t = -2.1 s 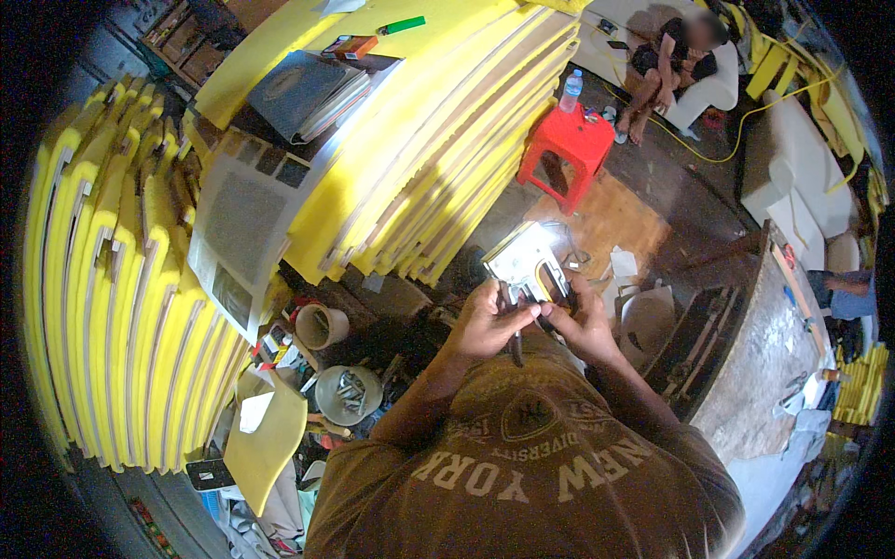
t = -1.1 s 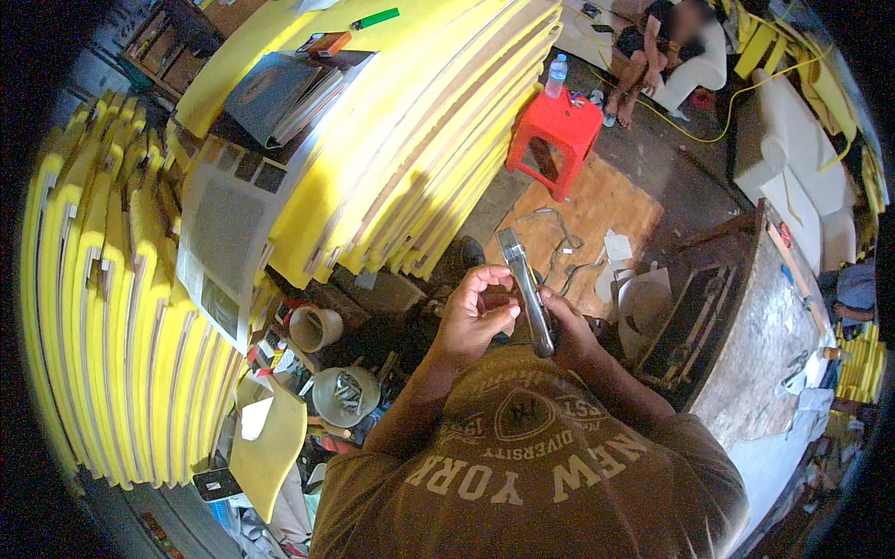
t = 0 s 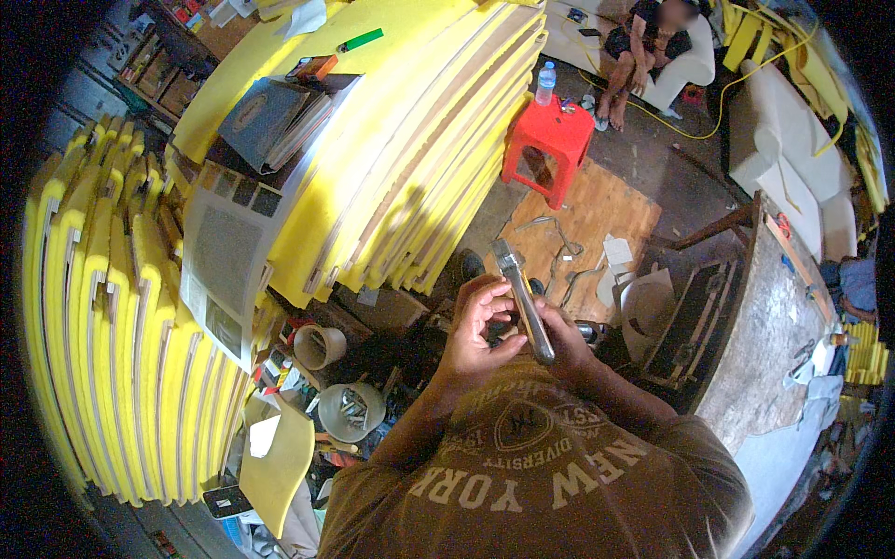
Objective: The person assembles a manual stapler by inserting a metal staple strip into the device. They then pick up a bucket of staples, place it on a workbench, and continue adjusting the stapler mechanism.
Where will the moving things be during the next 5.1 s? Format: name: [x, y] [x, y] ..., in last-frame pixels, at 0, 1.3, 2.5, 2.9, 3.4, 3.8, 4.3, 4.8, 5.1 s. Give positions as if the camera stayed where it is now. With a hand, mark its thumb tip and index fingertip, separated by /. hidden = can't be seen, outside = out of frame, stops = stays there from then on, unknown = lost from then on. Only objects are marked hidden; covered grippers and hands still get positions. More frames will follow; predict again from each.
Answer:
metal staple gun with yellow grip: [523, 299] [524, 296] [482, 271] [482, 278] [477, 280] [478, 280] [487, 281] [499, 285] [498, 285]
left hand: [523, 341]/[504, 284] [501, 322]/[472, 274] [467, 275]/[483, 275] [459, 283]/[479, 278] [454, 286]/[474, 277] [466, 287]/[484, 276] [489, 293]/[493, 275] [503, 300]/[505, 287] [501, 299]/[504, 288]
right hand: [538, 308]/[522, 306] [542, 299]/[515, 307] [541, 329]/[531, 313] [541, 329]/[531, 311] [542, 325]/[537, 309] [543, 326]/[539, 308] [586, 306]/[556, 282] [568, 294]/[557, 285] [565, 296]/[554, 288]

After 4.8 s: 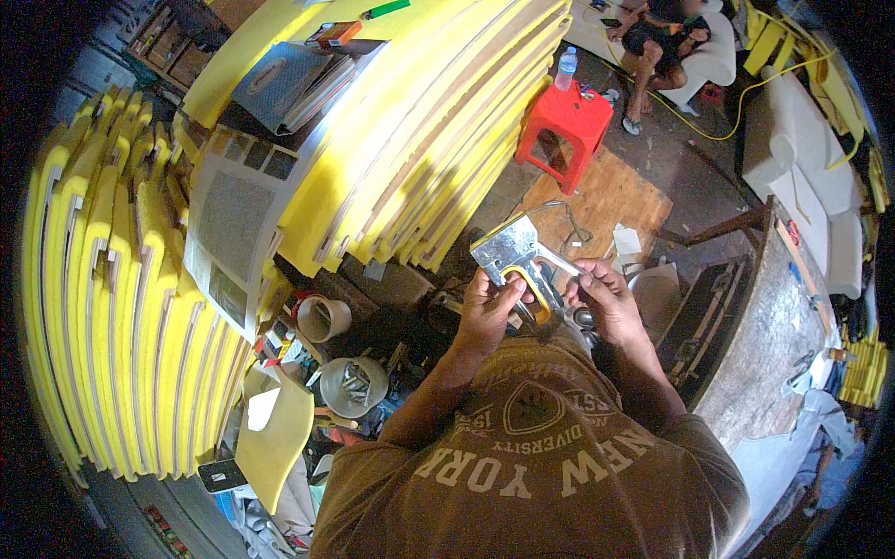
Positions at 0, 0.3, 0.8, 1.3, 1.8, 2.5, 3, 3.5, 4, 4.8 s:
left hand: [520, 278]/[523, 265] [518, 277]/[521, 266] [513, 274]/[516, 263] [511, 270]/[513, 265] [515, 276]/[515, 264] [508, 270]/[517, 259] [502, 268]/[512, 259] [508, 274]/[520, 263] stops
right hand: [585, 277]/[574, 267] [582, 279]/[571, 270] [583, 278]/[572, 269] [550, 308]/[547, 294] [547, 312]/[545, 303] [566, 287]/[568, 276] [555, 283]/[552, 275] [562, 295]/[549, 281] [556, 300]/[544, 289] [535, 307]/[531, 293]

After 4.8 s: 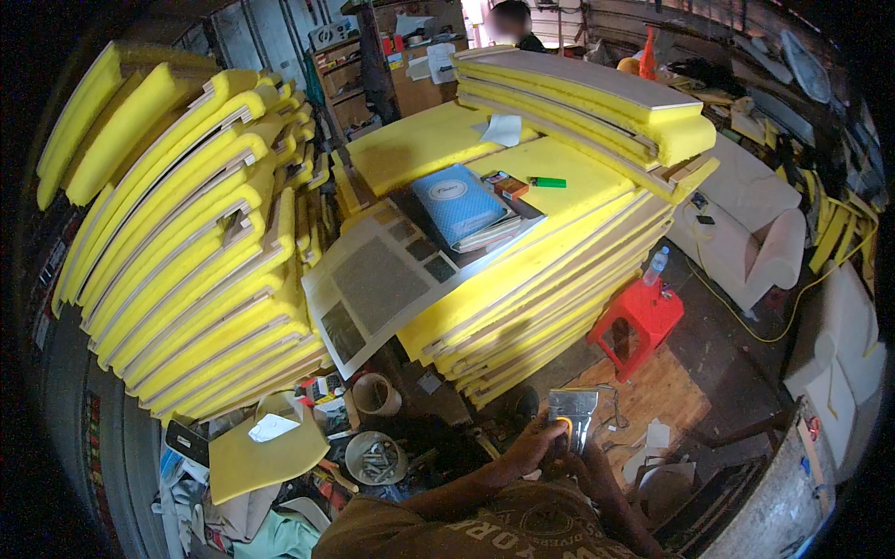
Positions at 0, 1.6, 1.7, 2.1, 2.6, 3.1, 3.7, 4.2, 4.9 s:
metal staple gun with yellow grip: [572, 416] [590, 428] [589, 428] [590, 428] [616, 440] [504, 452] stops
left hand: [564, 424]/[571, 416] [581, 435]/[582, 432] [579, 437]/[582, 433] [579, 441]/[584, 436] [569, 450]/[565, 438] [503, 488]/[494, 479] [502, 479]/[492, 465] unknown
right hand: [569, 455]/[570, 445] [577, 456]/[575, 447] [577, 456]/[574, 448] [581, 458]/[579, 454] [614, 448]/[610, 448] [626, 453]/[626, 454] [617, 460]/[618, 461] [612, 462]/[615, 464] [613, 470]/[618, 471]

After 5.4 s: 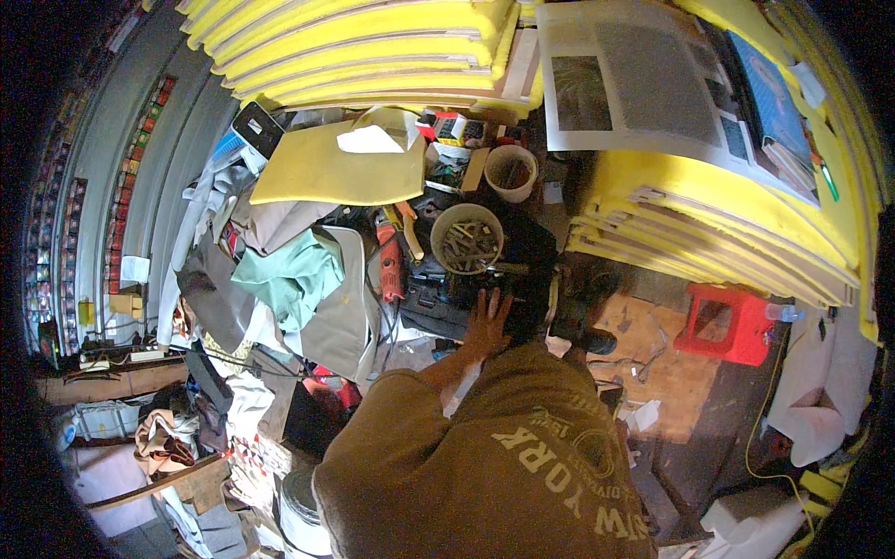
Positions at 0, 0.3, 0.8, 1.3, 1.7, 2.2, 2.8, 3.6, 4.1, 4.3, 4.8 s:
metal staple gun with yellow grip: [571, 317] [568, 316] [571, 318] [590, 364] [604, 401] [583, 432] [565, 438] [553, 510] [511, 538] [504, 536] [502, 541]
translucent plastic bucket of staples: [467, 239] [467, 239] [467, 239] [486, 246] [661, 257] [756, 362] [770, 440] [716, 541] outside outside outside
left hand: [508, 337]/[510, 296] [509, 339]/[509, 297] [508, 322]/[495, 290] [487, 270]/[485, 261] [630, 293]/[636, 275] [705, 357]/[713, 355] [730, 414]/[738, 412] [699, 508]/[708, 504] [650, 552]/[654, 552] outside outside
right hand: [613, 418]/[614, 421] [612, 420]/[612, 423] [610, 421]/[611, 424] [605, 418]/[608, 420] [592, 415]/[602, 422] [573, 431]/[567, 438] [537, 443]/[541, 441] [552, 512]/[546, 505] [512, 541]/[507, 533] [504, 537]/[497, 531] [492, 542]/[482, 542]

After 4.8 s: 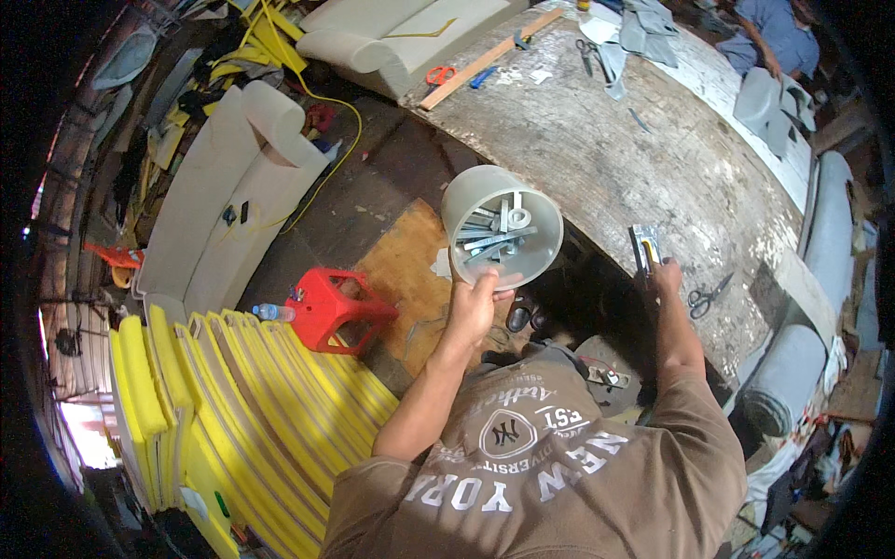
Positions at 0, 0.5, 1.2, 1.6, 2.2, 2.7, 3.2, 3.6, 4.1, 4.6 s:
translucent plastic bucket of staples: [501, 228] [509, 242] [551, 213] [580, 207] [514, 219] [443, 253] [443, 245] stops
long metal staple strip: hidden hidden hidden hidden hidden hidden [436, 255] [432, 253] [437, 242] [448, 238]
left hand: [491, 269]/[501, 260] [497, 286]/[504, 266] [539, 258]/[545, 235] [569, 243]/[575, 236] [517, 254]/[500, 237] [450, 286]/[435, 276] [455, 276]/[448, 263] [452, 275]/[431, 264] [453, 276]/[434, 263] [455, 279]/[438, 270]
right hand: [655, 262]/[664, 262] [558, 287]/[563, 273] [551, 223]/[558, 217] [563, 202]/[563, 197] [492, 221]/[484, 213] [441, 261]/[422, 251] [452, 247]/[444, 236] [447, 246]/[438, 230] [453, 234]/[449, 221] [469, 220]/[463, 209]

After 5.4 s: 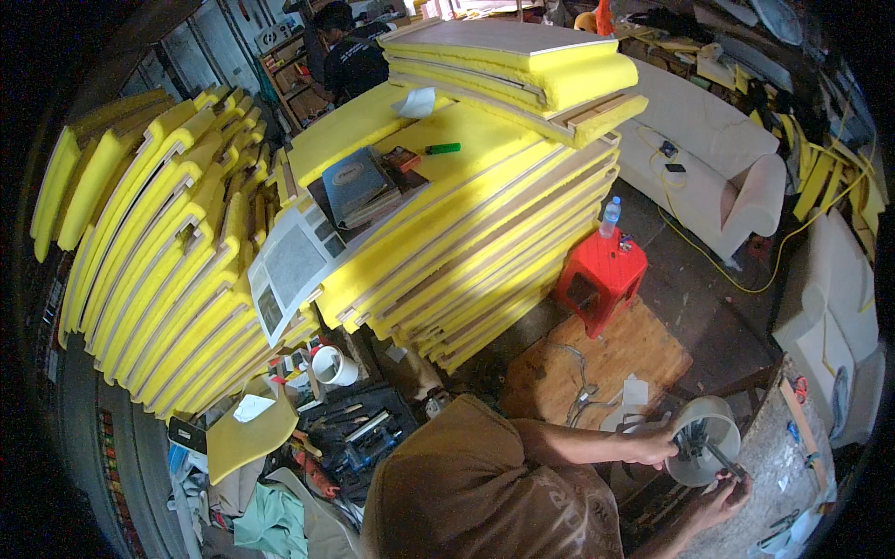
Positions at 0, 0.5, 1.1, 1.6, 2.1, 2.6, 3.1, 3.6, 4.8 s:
translucent plastic bucket of staples: [702, 442] [699, 444] [692, 427] [690, 422] [688, 427] [687, 435] [690, 441] [690, 443] [685, 436]
left hand: [674, 452]/[679, 422] [674, 454]/[682, 438] [669, 442]/[675, 440] [666, 433]/[670, 432] [664, 438]/[668, 434] [664, 445]/[663, 452] [666, 453]/[671, 446] [667, 455]/[673, 439] [659, 442]/[663, 441]
right hand: [737, 479]/[745, 474] [738, 484]/[747, 476] [736, 479]/[742, 471] [729, 470]/[729, 468] [727, 477]/[728, 474] [727, 482]/[729, 478] [727, 488]/[732, 482] [721, 488]/[723, 486] [707, 487]/[713, 485]

